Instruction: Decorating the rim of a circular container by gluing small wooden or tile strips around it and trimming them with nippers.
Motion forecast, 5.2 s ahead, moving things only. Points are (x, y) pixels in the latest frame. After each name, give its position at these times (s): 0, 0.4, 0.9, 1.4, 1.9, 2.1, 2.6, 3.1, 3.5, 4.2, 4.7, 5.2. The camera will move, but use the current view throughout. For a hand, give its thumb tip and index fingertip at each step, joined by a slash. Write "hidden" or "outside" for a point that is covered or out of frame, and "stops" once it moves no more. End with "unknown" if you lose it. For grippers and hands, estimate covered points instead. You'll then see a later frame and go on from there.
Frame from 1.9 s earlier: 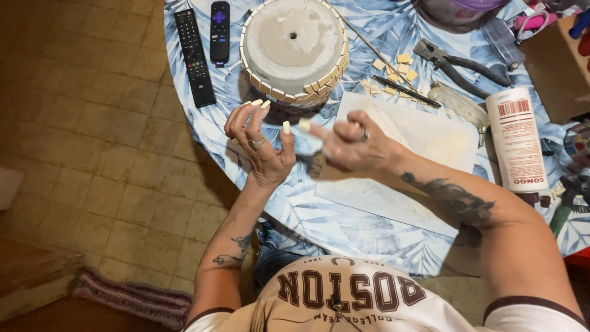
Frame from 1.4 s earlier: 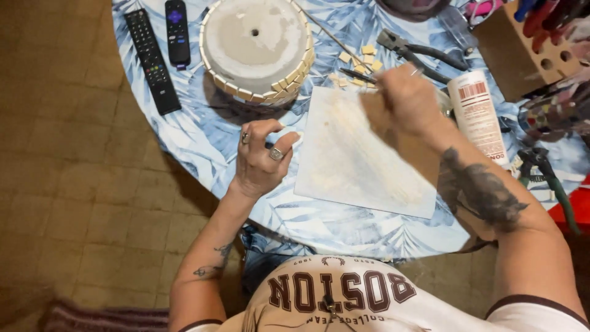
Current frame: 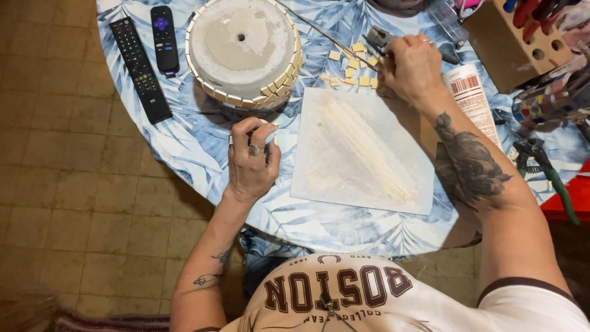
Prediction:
small yellow square tile: (335, 55) (335, 55) (335, 55) (335, 55) (332, 57) (332, 76) (331, 142) (344, 147) (344, 154) (349, 152) (259, 103) (257, 99)
left hand: (267, 139)/(273, 126) (267, 139)/(273, 126) (266, 140)/(273, 126) (267, 140)/(275, 128) (269, 143)/(276, 132) (273, 145)/(279, 133) (320, 151)/(331, 135) (344, 157)/(344, 144) (350, 158)/(343, 157) (343, 155)/(344, 147) (254, 107)/(251, 103) (253, 102)/(250, 102)
right hand: (386, 59)/(392, 55) (389, 59)/(380, 57) (382, 76)/(381, 72) (369, 59)/(367, 48) (335, 55)/(340, 53) (337, 64)/(341, 61) (331, 144)/(338, 135) (342, 150)/(359, 129) (393, 131)/(396, 111) (400, 143)/(398, 138) (393, 148)/(388, 145) (396, 149)/(392, 146)

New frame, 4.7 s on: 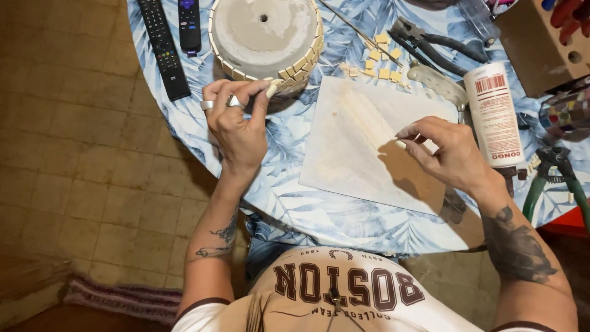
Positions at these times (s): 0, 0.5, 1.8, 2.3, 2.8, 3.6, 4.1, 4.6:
small yellow square tile: (275, 83) (273, 79) (285, 83) (351, 125) (358, 126) (381, 104) stops
green-handled tile nippers: (556, 178) (556, 178) (556, 178) (556, 178) (563, 176) (439, 125) (420, 116) (422, 116)
left hand: (270, 86)/(266, 83) (268, 82)/(266, 82) (274, 83)/(272, 91) (342, 123)/(340, 124) (354, 120)/(352, 119) (373, 103)/(379, 95) (366, 105)/(377, 93) (373, 103)/(380, 92)
right hand: (406, 142)/(401, 138) (409, 143)/(405, 139) (452, 142)/(448, 134) (568, 158)/(567, 153) (520, 204)/outside (470, 149)/(462, 123) (445, 139)/(436, 106) (437, 126)/(443, 122)

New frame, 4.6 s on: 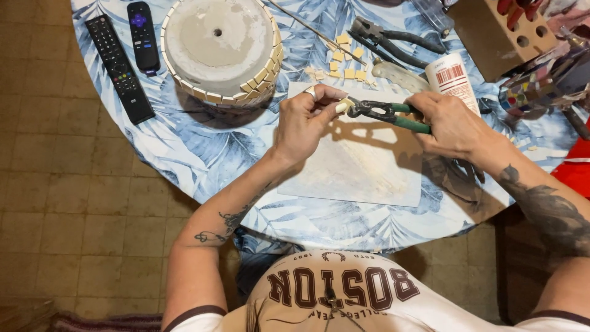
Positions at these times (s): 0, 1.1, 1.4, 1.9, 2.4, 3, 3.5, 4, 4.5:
small yellow square tile: (348, 105) (344, 101) (340, 95) (344, 101) stops
green-handled tile nippers: (391, 113) (384, 112) (395, 92) (385, 109) (383, 111) stops
right hand: (407, 120)/(412, 116) (402, 116)/(410, 114) (410, 109)/(413, 107) (398, 120)/(405, 111) (400, 121)/(405, 113) (402, 120)/(407, 115) (404, 117)/(407, 114) (397, 124)/(398, 105) (399, 124)/(401, 111)

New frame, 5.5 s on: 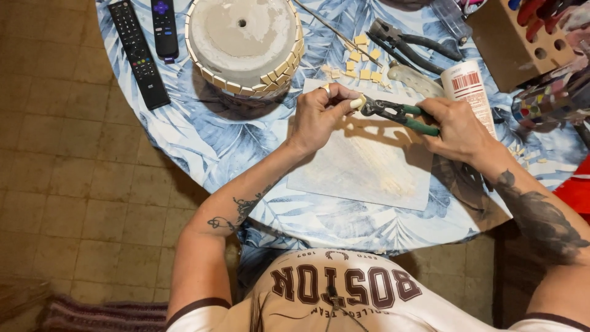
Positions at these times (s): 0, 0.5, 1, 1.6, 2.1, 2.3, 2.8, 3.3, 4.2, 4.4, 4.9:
small yellow square tile: (361, 101) (361, 102) (352, 114) (256, 97) (254, 82) stops
green-handled tile nippers: (402, 113) (402, 114) (409, 116) (421, 124) (420, 125) (420, 126) (420, 127) (417, 128) (381, 165) stops
white glue bottle with red label: (470, 99) (470, 99) (470, 99) (470, 99) (470, 99) (470, 99) (470, 99) (470, 99) (470, 99) (479, 105) (493, 70)
left hand: (355, 103)/(359, 98) (355, 103)/(358, 98) (352, 118)/(356, 110) (256, 100)/(247, 97) (249, 78)/(246, 76) (249, 76)/(247, 77) (248, 89)/(243, 76) (242, 90)/(244, 82) (266, 109)/(251, 84) (262, 114)/(246, 92) (258, 119)/(244, 99)
right hand: (414, 125)/(418, 121) (411, 128)/(412, 113) (421, 136)/(424, 117) (431, 148)/(436, 120) (429, 149)/(434, 120) (427, 150)/(433, 122) (427, 150)/(433, 121) (424, 152)/(430, 124) (431, 141)/(460, 131) (465, 128)/(498, 104) (483, 94)/(514, 75)

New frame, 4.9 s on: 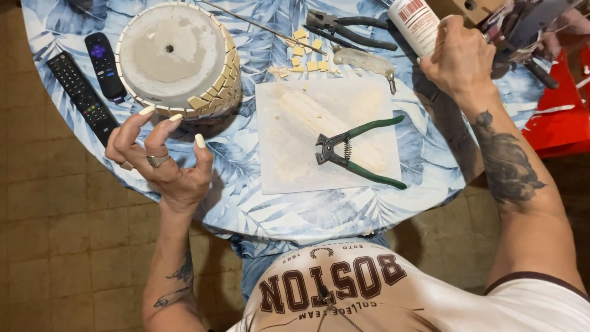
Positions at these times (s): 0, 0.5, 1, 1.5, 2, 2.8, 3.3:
white glue bottle with red label: (424, 33) (419, 73) (414, 61) (418, 56) stops
black tweezers: (334, 39) (334, 39) (334, 39) (334, 39) (334, 39) (330, 33) (326, 27)
left hand: (194, 141)/(176, 125) (199, 140)/(184, 123) (208, 136)/(194, 121) (202, 139)/(191, 129) (284, 182)/(283, 175) (256, 171)/(256, 160) (188, 149)/(184, 132)
right hand: (426, 57)/(448, 33) (415, 103)/(439, 73) (418, 75)/(430, 60) (478, 94)/(477, 91) (406, 88)/(429, 68) (335, 37)/(338, 31) (334, 5)/outside

